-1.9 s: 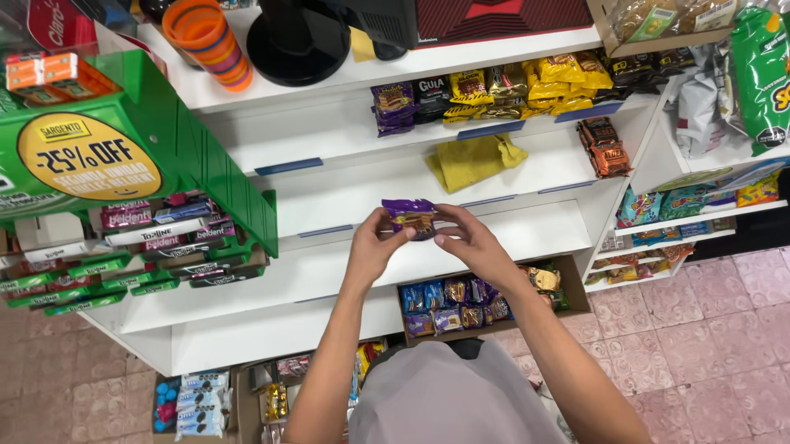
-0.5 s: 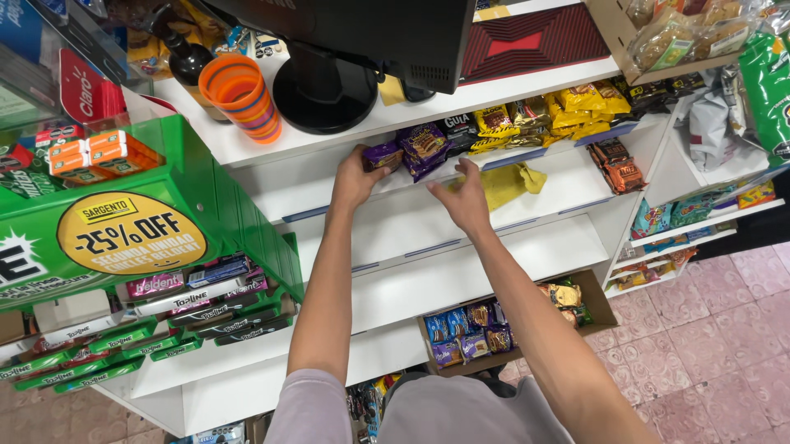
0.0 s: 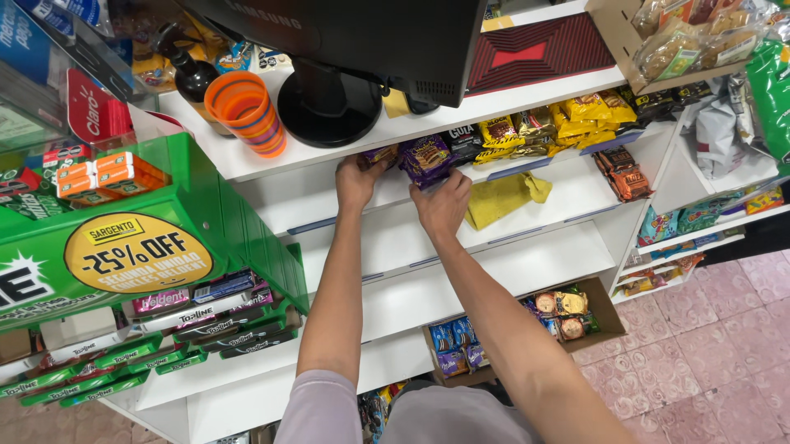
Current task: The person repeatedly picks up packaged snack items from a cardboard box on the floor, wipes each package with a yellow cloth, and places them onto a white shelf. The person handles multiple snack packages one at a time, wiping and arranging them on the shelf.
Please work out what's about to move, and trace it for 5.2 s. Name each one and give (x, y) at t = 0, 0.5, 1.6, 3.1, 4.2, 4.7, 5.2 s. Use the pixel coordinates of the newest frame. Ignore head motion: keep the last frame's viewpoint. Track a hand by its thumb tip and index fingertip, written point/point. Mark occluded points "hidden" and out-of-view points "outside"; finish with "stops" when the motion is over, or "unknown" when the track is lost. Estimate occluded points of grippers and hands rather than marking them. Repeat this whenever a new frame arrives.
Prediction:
left hand: (390, 167)/(370, 156) (404, 162)/(384, 149) (398, 167)/(380, 162) (440, 189)/(410, 164) (411, 140)/(407, 143) (408, 145)/(404, 147) (418, 276)/(435, 275)
right hand: (414, 194)/(452, 177) (417, 193)/(468, 171) (418, 183)/(450, 151) (449, 193)/(467, 169) (428, 199)/(432, 201) (430, 203)/(434, 205) (503, 324)/(501, 323)

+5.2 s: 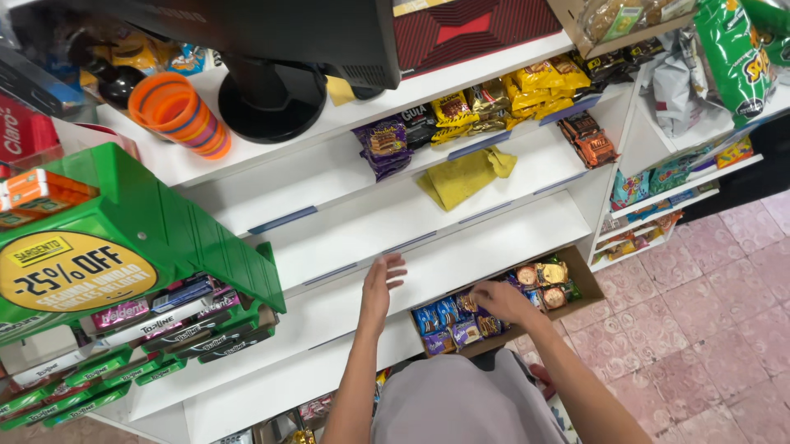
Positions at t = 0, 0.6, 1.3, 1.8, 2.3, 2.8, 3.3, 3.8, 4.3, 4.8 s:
yellow cloth: (465, 176) (465, 176) (465, 176) (465, 176) (465, 176) (466, 173) (562, 203) (544, 253) (573, 246) (587, 255)
purple snack packet: hidden hidden hidden hidden (517, 308) (496, 345) (504, 302) (520, 285) (540, 265) (587, 268)
left hand: (380, 266)/(400, 263) (450, 327)/(455, 334) (485, 336)/(481, 315) (485, 336)/(481, 322) (519, 321)/(500, 312) (501, 358)/(483, 349) (486, 310)/(483, 305) (515, 269)/(529, 267) (506, 270)/(515, 256) (604, 282)/(570, 270)
right hand: (472, 304)/(472, 303) (539, 348)/(535, 350) (583, 367)/(577, 369) (580, 363)/(575, 364) (540, 271)/(533, 272) (487, 171)/(490, 155) (551, 213)/(548, 217) (574, 312)/(548, 273) (603, 284)/(558, 247) (607, 245)/(573, 242)

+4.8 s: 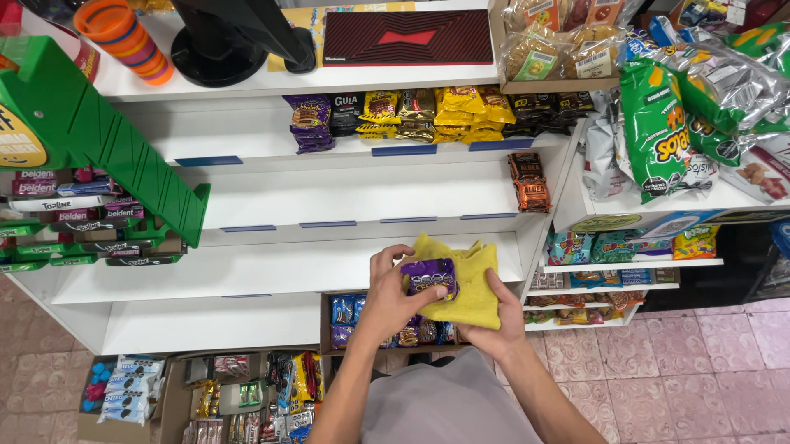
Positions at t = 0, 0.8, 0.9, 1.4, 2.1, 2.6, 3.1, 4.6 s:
yellow cloth: (467, 281) (437, 246) (426, 226) (420, 195) stops
purple snack packet: (428, 277) (348, 276) (329, 274) (250, 204) (274, 110) (283, 110) (274, 103) (274, 103)
left hand: (447, 299)/(430, 282) (361, 284)/(349, 281) (344, 285)/(331, 274) (270, 224)/(257, 206) (282, 116)/(272, 101) (287, 115)/(277, 114) (292, 194)/(286, 184) (332, 338)/(336, 343)
right hand: (490, 278)/(467, 268) (467, 242)/(449, 237) (458, 226)/(443, 221) (420, 200)/(441, 206) (396, 285)/(399, 285) (399, 297)/(394, 296) (405, 319)/(401, 320) (421, 318)/(439, 311)

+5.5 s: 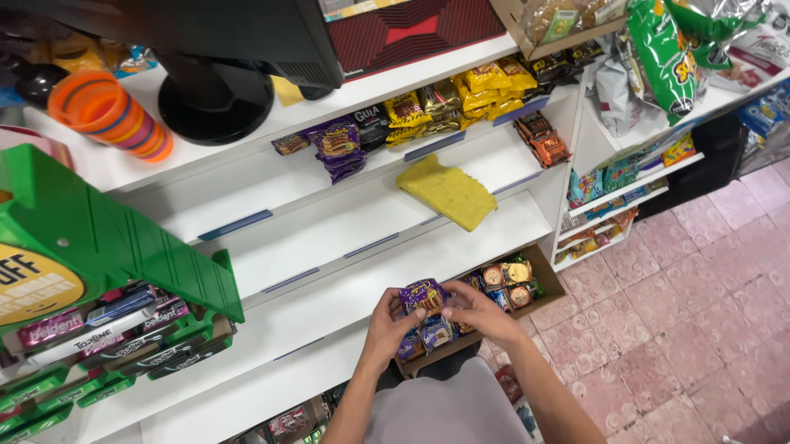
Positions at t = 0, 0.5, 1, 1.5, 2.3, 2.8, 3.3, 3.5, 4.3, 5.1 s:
yellow cloth: (448, 192) (435, 184) (417, 232) (403, 257) (454, 298) (455, 291) (451, 199) (447, 177) stops
purple snack packet: (422, 297) (354, 317) (383, 286) (393, 288) (410, 291) (393, 288) (368, 307) (360, 306) (393, 273) (433, 292)
left hand: (429, 317)/(417, 303) (366, 326)/(356, 315) (364, 278)/(379, 270) (365, 270)/(408, 260) (419, 289)/(407, 279) (396, 284)/(383, 278) (366, 304)/(365, 298) (357, 303)/(358, 295) (344, 236)/(342, 230) (289, 151)/(276, 162)
right hand: (442, 319)/(437, 295) (461, 217)/(463, 201) (417, 289)/(422, 246) (395, 321)/(392, 274) (466, 278)/(434, 280) (487, 280)/(460, 274) (476, 196)/(460, 187) (460, 199)/(464, 181) (404, 288)/(401, 276) (445, 305)/(443, 290)

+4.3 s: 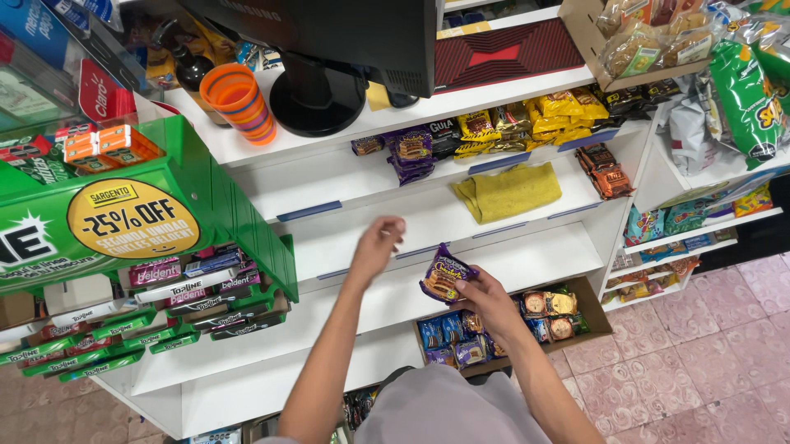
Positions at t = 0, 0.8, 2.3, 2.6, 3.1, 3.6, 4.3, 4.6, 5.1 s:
purple snack packet: (447, 275) (482, 300) (423, 243) (370, 181) (374, 152) (371, 153) (378, 160) stops
left hand: (405, 233)/(402, 229) (363, 152)/(349, 161) (413, 233)/(411, 232) (370, 185)/(357, 186) (381, 167)/(359, 156) (377, 166)/(354, 154) (456, 336)/(455, 334) (484, 363)/(484, 364) (513, 399)/(516, 400)
right hand: (457, 290)/(453, 279) (493, 314)/(492, 300) (431, 251)/(430, 249) (416, 231)/(406, 231) (477, 299)/(461, 306) (479, 309)/(465, 314) (534, 362)/(528, 366) (526, 353)/(528, 352) (492, 331)/(507, 326)

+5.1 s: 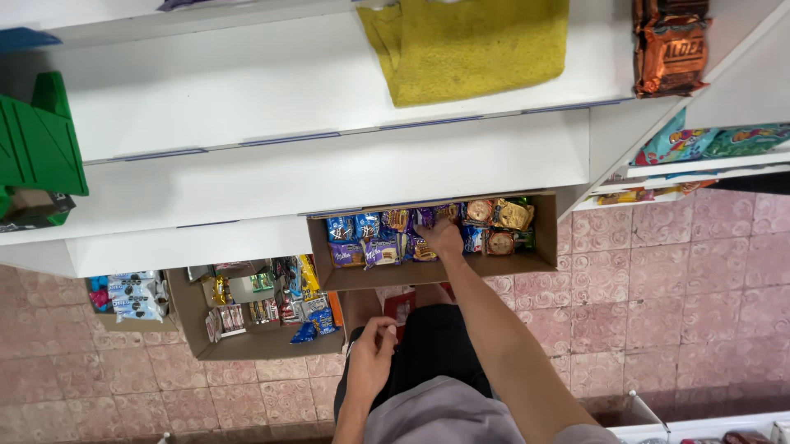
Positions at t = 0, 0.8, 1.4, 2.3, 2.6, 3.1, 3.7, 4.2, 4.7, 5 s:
yellow cloth: (467, 47) (467, 47) (467, 42) (232, 324) (210, 340) (301, 298) (336, 330) (386, 217) (367, 83) (367, 83)
purple snack packet: (426, 218) (432, 286) (385, 306) (304, 325) (273, 333) (248, 340) (224, 372) (196, 256) (99, 9) outside
left hand: (392, 334)/(398, 333) (407, 276)/(424, 271) (389, 330)/(363, 288) (287, 285)/(308, 291) (246, 298)/(280, 277) (196, 313)/(240, 312) (233, 430)/(225, 294) (210, 296)/(194, 242) (92, 18)/(80, 18) outside
right hand: (415, 231)/(439, 222) (462, 302)/(434, 288) (500, 100)/(488, 50) (280, 415)/(303, 375) (252, 390)/(246, 306) (343, 301)/(306, 271) (378, 293)/(348, 273) (440, 223)/(413, 203) (397, 147)/(417, 130) (416, 244)/(404, 231)

